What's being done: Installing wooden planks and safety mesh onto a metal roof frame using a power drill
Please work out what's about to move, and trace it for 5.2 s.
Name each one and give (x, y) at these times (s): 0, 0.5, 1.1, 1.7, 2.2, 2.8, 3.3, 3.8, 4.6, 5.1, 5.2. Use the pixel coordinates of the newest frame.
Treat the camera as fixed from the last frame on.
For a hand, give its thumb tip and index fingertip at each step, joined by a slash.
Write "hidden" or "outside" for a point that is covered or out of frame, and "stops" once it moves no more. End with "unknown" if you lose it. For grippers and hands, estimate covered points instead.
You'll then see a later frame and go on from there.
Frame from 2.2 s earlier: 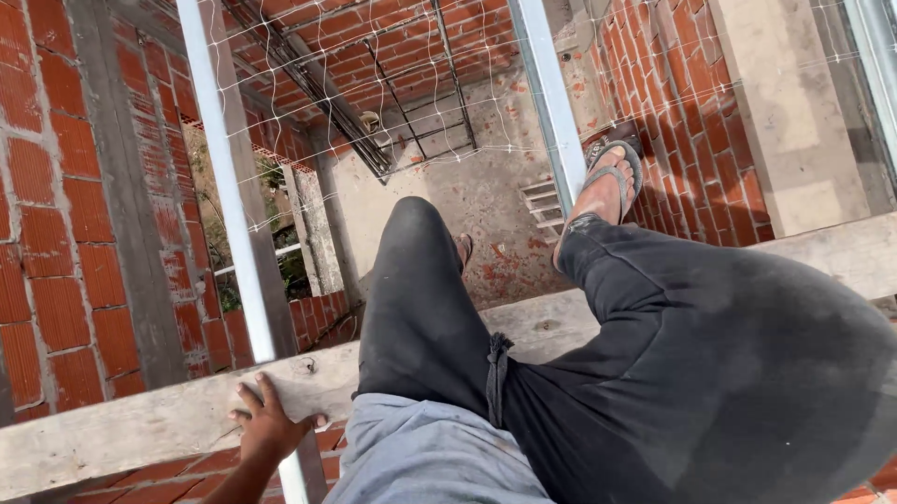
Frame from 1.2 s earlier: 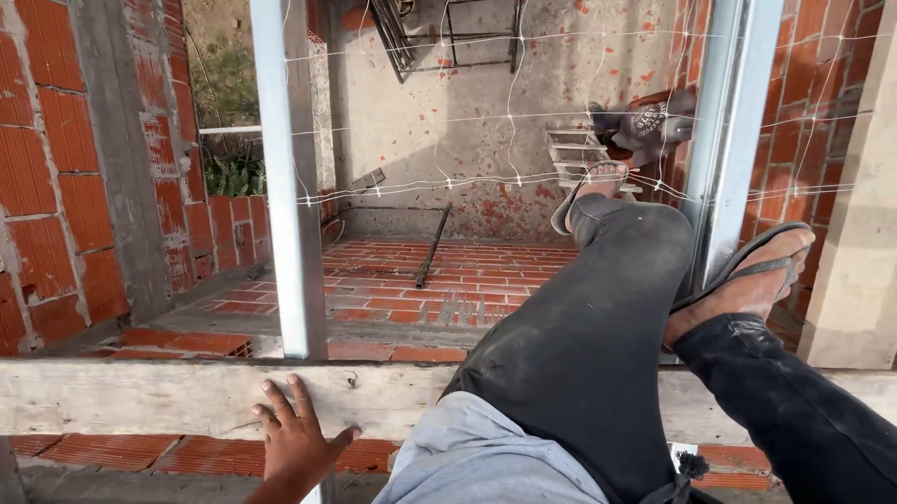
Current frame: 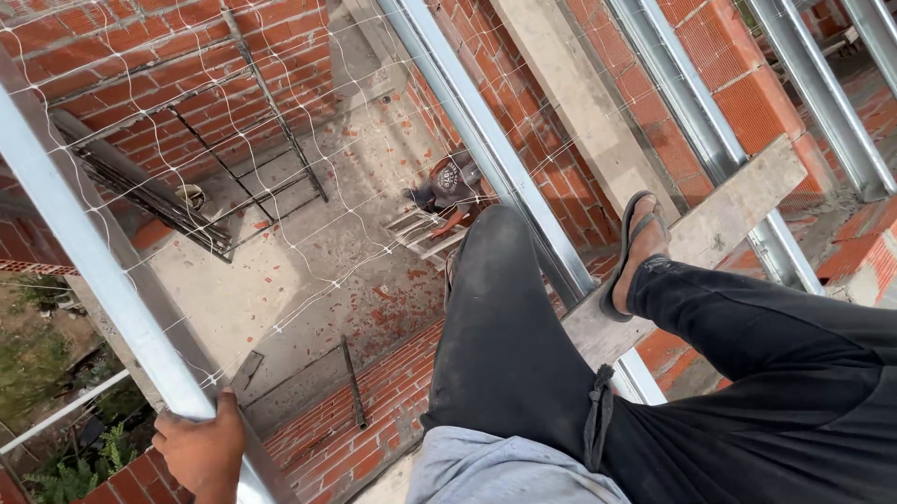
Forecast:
left hand: (227, 391)/(171, 418) (208, 392)/(153, 429) (212, 413)/(188, 446) (233, 410)/(202, 429) (231, 410)/(240, 450) (364, 416)/(299, 464) (489, 395)/(425, 463) (483, 399)/(419, 469) (454, 432)/(444, 433) (453, 431)/(411, 484) (454, 442)/(419, 491)
right hand: (641, 233)/(644, 200) (667, 77)/(680, 54) (495, 173)/(517, 175) (501, 160)/(529, 164) (506, 160)/(531, 162) (493, 175)/(516, 166) (495, 166)/(519, 154) (557, 176)/(558, 167) (618, 294)/(634, 246) stops

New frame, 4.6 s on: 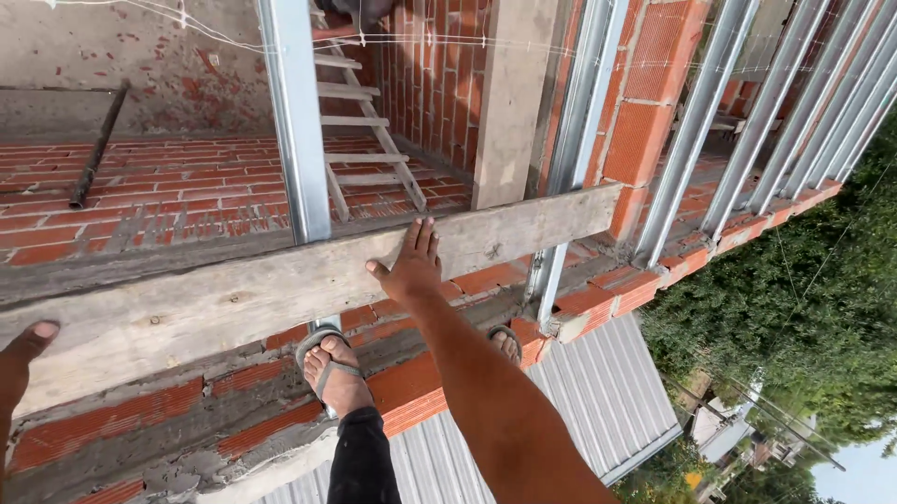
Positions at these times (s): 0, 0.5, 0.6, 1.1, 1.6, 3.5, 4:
long weathered wooden plank: (182, 322) (182, 322) (182, 322) outside outside outside outside
left hand: (59, 318)/(58, 306) outside outside outside outside unknown
right hand: (365, 263)/(421, 218) (360, 266)/(415, 222) (362, 267)/(415, 223) (451, 243)/(445, 262) (466, 199)/(456, 211) (260, 218)/(283, 160) (253, 498)/outside

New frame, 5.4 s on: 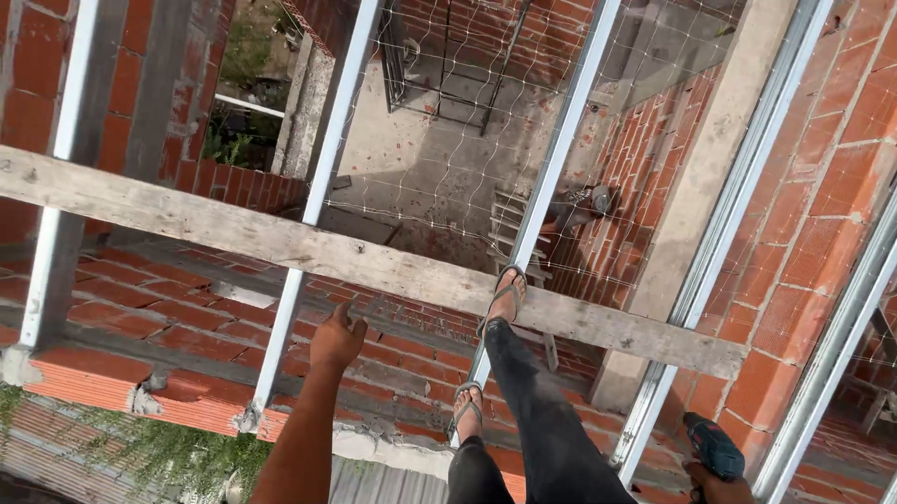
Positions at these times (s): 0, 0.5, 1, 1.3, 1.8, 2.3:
teal cordless power drill: (715, 455) (761, 387) (824, 294) (782, 273) (726, 303) (705, 278)
left hand: (363, 320)/(349, 303) (402, 266)/(389, 257) (314, 366)/(301, 360) (340, 466)/(329, 467) (384, 358)/(379, 359) (535, 261)/(560, 276)

